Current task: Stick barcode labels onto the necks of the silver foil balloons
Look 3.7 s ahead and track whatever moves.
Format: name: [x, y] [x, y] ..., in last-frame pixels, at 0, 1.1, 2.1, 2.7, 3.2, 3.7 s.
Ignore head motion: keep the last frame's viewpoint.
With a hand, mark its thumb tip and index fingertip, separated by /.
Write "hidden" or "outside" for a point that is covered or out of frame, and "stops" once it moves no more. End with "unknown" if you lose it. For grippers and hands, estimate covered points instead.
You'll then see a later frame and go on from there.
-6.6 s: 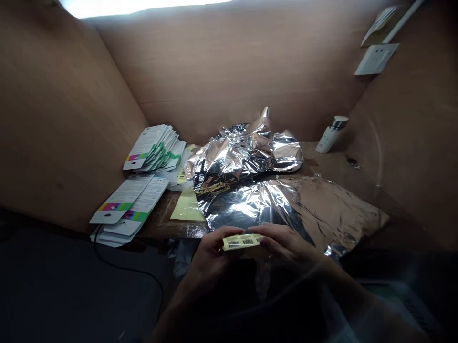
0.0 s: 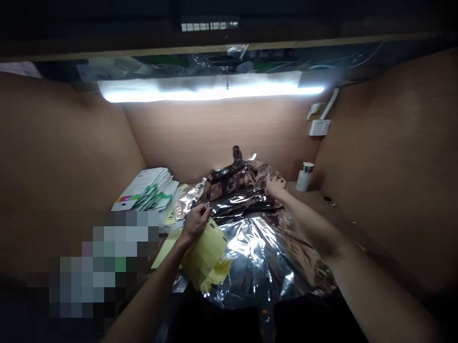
yellow barcode label sheet: [206, 253] [235, 307] [209, 336] [209, 312] [209, 327] hidden
left hand: [214, 208]/[210, 215] [230, 266]/[228, 280] [222, 287]/[219, 302] [254, 318]/[261, 326] [258, 324]/[264, 320] [250, 294]/[255, 299]

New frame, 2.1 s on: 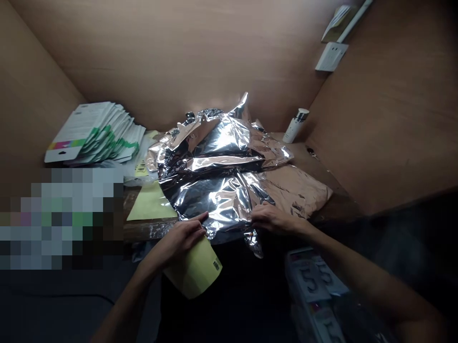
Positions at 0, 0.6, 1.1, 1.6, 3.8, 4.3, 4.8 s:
yellow barcode label sheet: [195, 268] [193, 251] [194, 258] hidden hidden [220, 261] [198, 256]
silver foil balloon: [240, 198] [240, 198] [237, 201] hidden [213, 138] stops
silver foil balloon: hidden hidden hidden [233, 205] [233, 205] [229, 195] [238, 200]
left hand: [205, 231]/[202, 242] [236, 249]/[241, 253] [238, 250]/[242, 246] [234, 234]/[238, 237] unknown
right hand: [252, 225]/[253, 228] [256, 217]/[265, 220] [253, 164]/[261, 164] unknown

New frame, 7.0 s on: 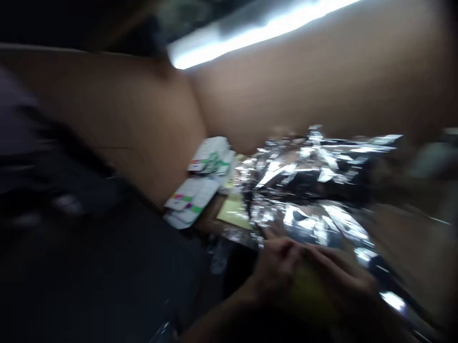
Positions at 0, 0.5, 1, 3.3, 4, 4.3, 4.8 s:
yellow barcode label sheet: [309, 293] [297, 294] [285, 294] [309, 285] [294, 249] [308, 256] [315, 260]
silver foil balloon: [333, 233] [333, 233] [333, 233] [299, 178] [308, 169] stops
left hand: [304, 250]/[309, 257] [293, 255]/[298, 251] [280, 258]/[289, 262] [288, 234]/[290, 249] [286, 214]/[284, 221] [289, 219]/[290, 225] [306, 260]/[303, 243]

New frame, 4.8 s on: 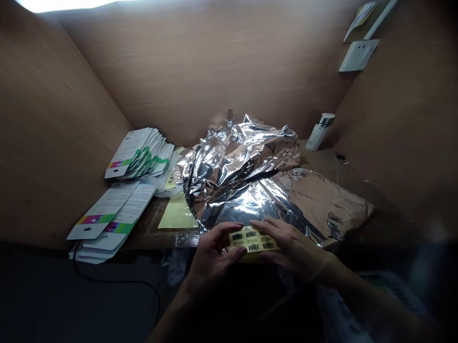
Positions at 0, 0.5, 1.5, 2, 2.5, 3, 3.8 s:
yellow barcode label sheet: [252, 243] [250, 262] [259, 274] [245, 282] [241, 277] stops
silver foil balloon: [286, 205] [286, 205] [286, 205] [286, 205] [286, 205] [276, 208] [275, 205]
small barcode label: hidden hidden [277, 246] [279, 238] [282, 242] [284, 246] [276, 230]
left hand: [244, 247]/[241, 230] [240, 248]/[240, 248] [241, 240]/[238, 256] [241, 251]/[240, 259] [239, 247]/[237, 255] [242, 249]/[241, 254] [246, 247]/[251, 243]
right hand: [262, 255]/[248, 225] [255, 261]/[268, 265] [280, 244]/[277, 245] [280, 245]/[283, 244] [282, 245]/[287, 246] [302, 244]/[289, 241] [297, 226]/[294, 232]

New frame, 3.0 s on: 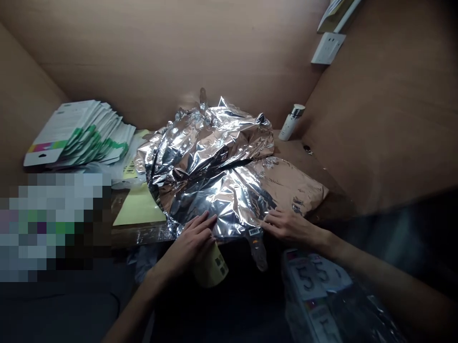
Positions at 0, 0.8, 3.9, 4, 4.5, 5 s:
yellow barcode label sheet: [211, 267] [211, 266] [217, 239] [222, 242] [218, 251] [218, 253]
silver foil balloon: [245, 195] [244, 193] [214, 139] stops
small barcode label: [254, 232] [247, 217] hidden hidden hidden hidden
small barcode label: hidden hidden [232, 211] [237, 212] [228, 222] [226, 223]
left hand: [212, 238]/[212, 244] [217, 237]/[223, 232] [212, 208]/[211, 196] [216, 210]/[217, 201] [219, 218]/[220, 208] [214, 214]/[213, 219]
right hand: [270, 228]/[259, 226] [266, 212]/[263, 218] [262, 196]/[267, 200] [249, 208]/[243, 203] [233, 222]/[226, 219] [231, 226]/[221, 220]

